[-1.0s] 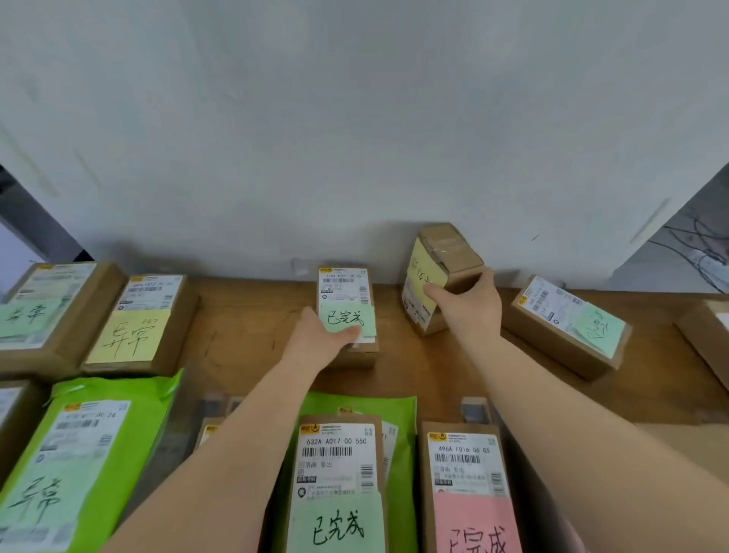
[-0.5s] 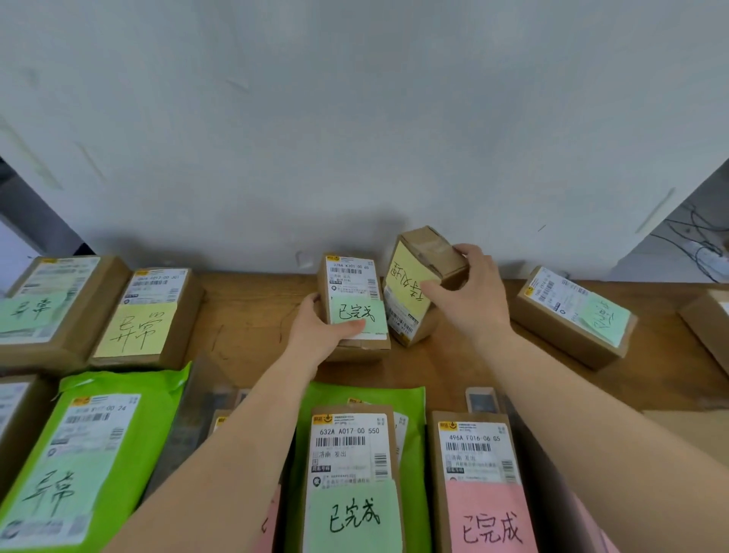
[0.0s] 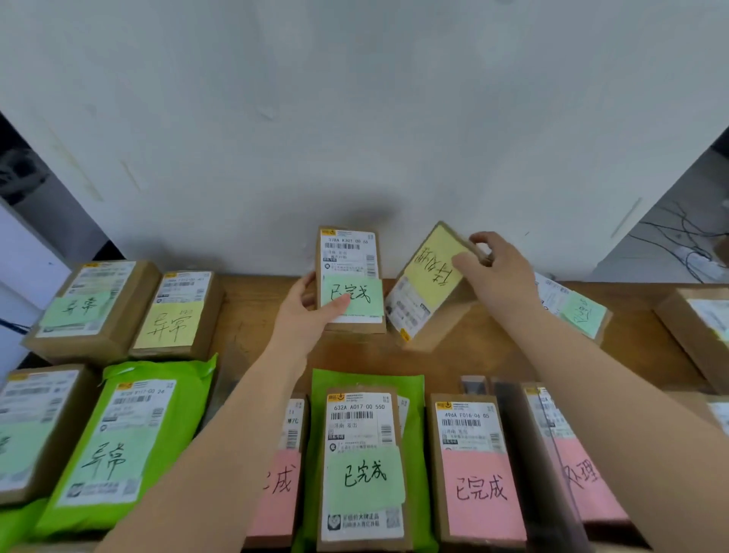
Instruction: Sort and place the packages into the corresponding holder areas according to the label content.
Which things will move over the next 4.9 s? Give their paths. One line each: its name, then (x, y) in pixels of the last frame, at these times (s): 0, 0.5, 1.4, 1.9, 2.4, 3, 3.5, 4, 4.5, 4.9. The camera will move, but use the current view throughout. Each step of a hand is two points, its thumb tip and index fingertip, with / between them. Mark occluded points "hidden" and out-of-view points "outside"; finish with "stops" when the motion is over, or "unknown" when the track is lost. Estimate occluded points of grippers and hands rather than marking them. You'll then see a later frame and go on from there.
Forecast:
small cardboard box with green 已完成 note: (350, 279) (324, 322) outside (272, 345) (307, 310) (302, 319) (296, 314) (289, 316) stops
cardboard box with yellow 待处理 note: (434, 285) (581, 324) hidden (401, 365) (359, 276) (354, 279) (366, 279) (486, 291) hidden hidden
left hand: (350, 298)/(317, 270) (332, 413)/(262, 337) unknown
right hand: (454, 253)/(462, 238) (576, 405)/(647, 316) outside (425, 395)/(424, 373) (378, 304)/(382, 305) (369, 304)/(377, 307) (382, 307)/(387, 310) (486, 338)/(480, 326) unknown

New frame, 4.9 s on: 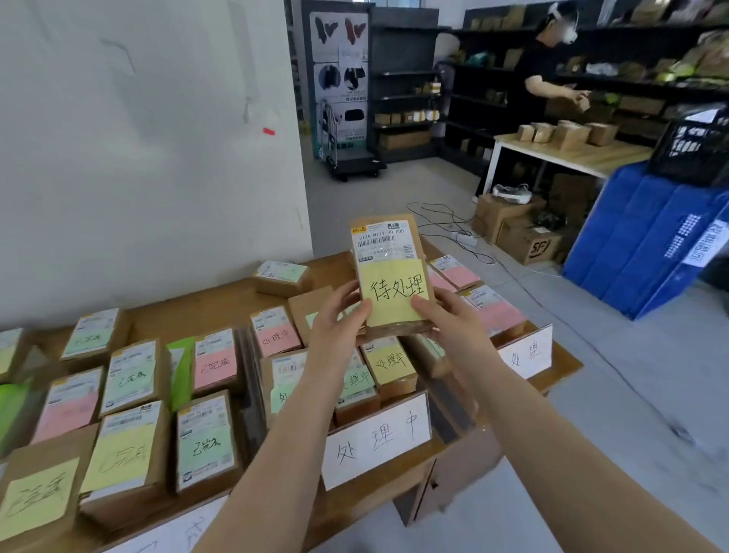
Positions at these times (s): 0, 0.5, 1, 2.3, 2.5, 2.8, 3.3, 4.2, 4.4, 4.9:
cardboard box with yellow 待处理 note: (391, 275) (462, 242) (486, 221) (430, 228) (422, 239) stops
left hand: (368, 296)/(363, 279) (445, 258)/(439, 245) (479, 231)/(474, 221) (427, 231)/(421, 230) (421, 241)/(416, 239) (418, 242)/(411, 239) (400, 235)/(380, 228) (306, 297)/(283, 279) (294, 300)/(274, 286) (270, 289)/(259, 279)
right hand: (410, 298)/(414, 289) (480, 258)/(478, 253) (503, 234)/(499, 226) (444, 227)/(438, 227) (434, 240)/(430, 240) (432, 243)/(429, 236) (417, 219)/(403, 208) (347, 275)/(333, 266) (333, 277)/(324, 266) (294, 274)/(290, 261)

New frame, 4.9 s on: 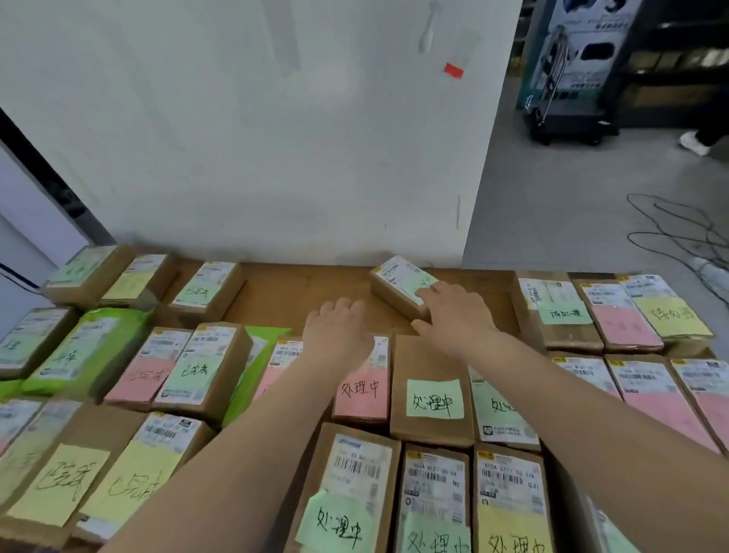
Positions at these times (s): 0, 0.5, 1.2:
small cardboard box with green 处理中 note: (404, 285) (403, 285) (381, 295)
left hand: (370, 325)/(363, 301) (397, 305)/(385, 287) (370, 315)/(366, 303)
right hand: (411, 313)/(415, 285) (417, 287)/(422, 269) (374, 319)/(394, 298)

